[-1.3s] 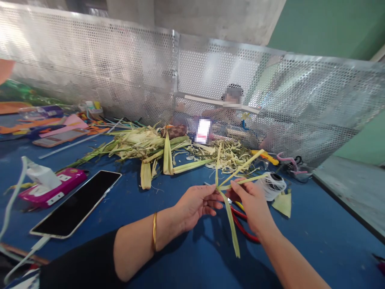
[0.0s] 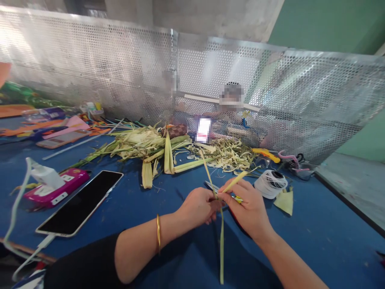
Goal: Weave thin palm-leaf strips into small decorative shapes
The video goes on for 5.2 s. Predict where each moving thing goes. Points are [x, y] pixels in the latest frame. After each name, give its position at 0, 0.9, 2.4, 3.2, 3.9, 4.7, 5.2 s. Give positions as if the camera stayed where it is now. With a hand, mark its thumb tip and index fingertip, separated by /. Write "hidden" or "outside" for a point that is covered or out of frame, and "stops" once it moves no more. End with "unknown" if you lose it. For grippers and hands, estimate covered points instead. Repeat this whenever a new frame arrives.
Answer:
woven palm-leaf strips: [219, 197] [222, 204] [211, 187] [211, 193] [213, 189] [211, 194] [203, 184]
left hand: [224, 204]/[217, 214] [230, 202]/[228, 215] [212, 181]/[217, 183] [219, 192]/[217, 195] [218, 188]/[220, 192] [217, 187]/[219, 200] [205, 174]/[213, 178]
right hand: [220, 193]/[220, 197] [224, 187]/[223, 189] [217, 194]/[219, 193] [212, 203]/[207, 201] [224, 188]/[221, 192] [217, 205]/[213, 204] [214, 202]/[211, 205]

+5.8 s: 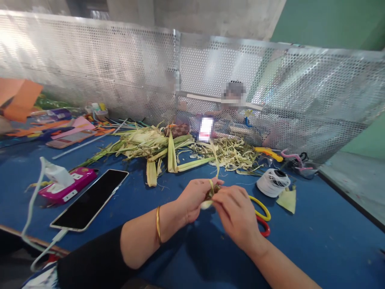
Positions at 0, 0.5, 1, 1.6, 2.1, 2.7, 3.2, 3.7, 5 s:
woven palm-leaf strips: [212, 191] [218, 188] [220, 189] [216, 185] [212, 188] [224, 189] [224, 187] [221, 186] [222, 189]
left hand: [221, 180]/[225, 185] [222, 184]/[229, 186] [220, 187]/[232, 186] [220, 183]/[221, 181] [220, 185]/[221, 188] [231, 200]/[231, 203] [232, 197]/[233, 198] [227, 190]/[226, 193] [227, 195]/[227, 202]
right hand: [218, 199]/[212, 201] [229, 182]/[228, 188] [231, 183]/[234, 192] [226, 184]/[227, 191] [221, 201]/[213, 201] [230, 190]/[225, 195] [227, 187]/[233, 195] [232, 183]/[230, 183] [232, 196]/[241, 212]

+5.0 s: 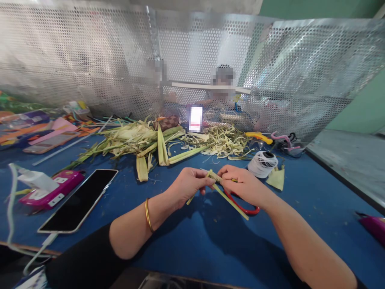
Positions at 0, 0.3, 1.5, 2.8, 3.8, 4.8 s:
woven palm-leaf strips: [211, 177] [212, 178] [226, 213] [202, 171] [201, 175] [211, 177]
left hand: [216, 181]/[216, 188] [217, 185]/[214, 192] [228, 223]/[230, 226] [214, 173]/[208, 179] [208, 167]/[210, 173] [216, 171]/[210, 184]
right hand: [221, 182]/[229, 195] [220, 181]/[226, 194] [222, 164]/[227, 174] [205, 190]/[196, 184] [205, 192]/[199, 191] [216, 170]/[211, 176]

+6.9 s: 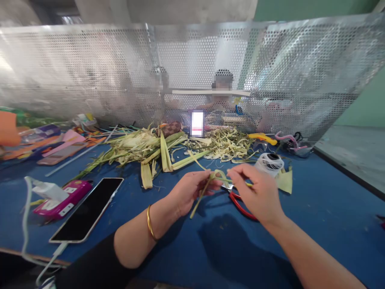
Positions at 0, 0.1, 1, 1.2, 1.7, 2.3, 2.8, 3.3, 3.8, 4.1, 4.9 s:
woven palm-leaf strips: [215, 175] [213, 171] [210, 171] [212, 171] [210, 176] [204, 176] [210, 173] [213, 179] [218, 186] [217, 193] [219, 192]
left hand: [215, 172]/[221, 177] [218, 173]/[221, 176] [217, 174]/[218, 172] [213, 171]/[218, 173] [213, 169]/[214, 179] [214, 179]/[210, 186] [212, 170]/[212, 175] [218, 175]/[215, 180] [223, 188]/[220, 193] [226, 192]/[225, 201] [225, 183]/[226, 200]
right hand: [227, 172]/[227, 181] [214, 184]/[217, 193] [219, 181]/[220, 185] [220, 179]/[220, 182] [224, 179]/[223, 185] [225, 179]/[225, 187] [224, 179]/[223, 183] [219, 181]/[219, 189] [217, 178]/[226, 188] [225, 172]/[231, 182] [224, 169]/[218, 179]

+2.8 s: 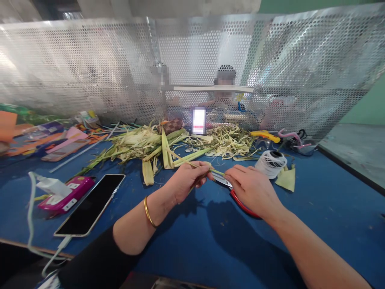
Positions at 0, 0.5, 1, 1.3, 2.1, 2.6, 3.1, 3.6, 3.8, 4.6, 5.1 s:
woven palm-leaf strips: [211, 170] [214, 176] [219, 184] [218, 190] [220, 189] [211, 171] [206, 167] [206, 170] [206, 170] [211, 183] [216, 176]
left hand: [214, 167]/[213, 172] [219, 172]/[216, 177] [225, 185]/[221, 191] [227, 190]/[226, 198] [226, 180]/[227, 197] [213, 166]/[216, 175] [210, 168]/[213, 171] [210, 171]/[210, 173] [210, 169]/[210, 172] [211, 179]/[214, 183] [218, 171]/[216, 182]
right hand: [225, 176]/[224, 181] [220, 178]/[220, 187] [218, 175]/[227, 185] [227, 170]/[233, 179] [226, 166]/[219, 177] [239, 160]/[237, 161] [219, 180]/[221, 188] [215, 183]/[220, 195] [215, 182]/[219, 195] [213, 187]/[214, 191] [216, 177]/[218, 179]

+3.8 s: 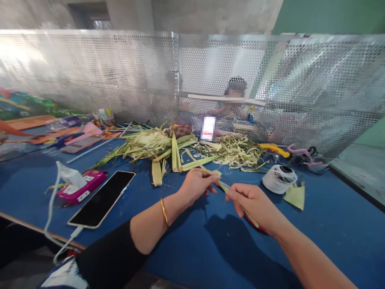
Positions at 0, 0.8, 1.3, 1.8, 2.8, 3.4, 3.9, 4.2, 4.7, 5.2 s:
woven palm-leaf strips: [215, 177] [220, 190] [225, 185] [222, 184] [225, 188] [234, 208] [215, 178] [213, 178] [224, 187] [223, 188]
left hand: [219, 177]/[219, 180] [220, 187]/[223, 191] [228, 179]/[225, 190] [223, 184]/[224, 183] [227, 183]/[224, 188] [239, 207]/[237, 222] [212, 170]/[221, 174] [213, 171]/[221, 175] [228, 175]/[231, 188] [230, 181]/[225, 189]
right hand: [225, 190]/[228, 203] [223, 195]/[223, 199] [226, 185]/[226, 188] [225, 188]/[225, 187] [231, 186]/[232, 191] [237, 183]/[236, 190] [223, 195]/[221, 199] [220, 197]/[213, 192] [232, 186]/[229, 188] [229, 183]/[229, 191]

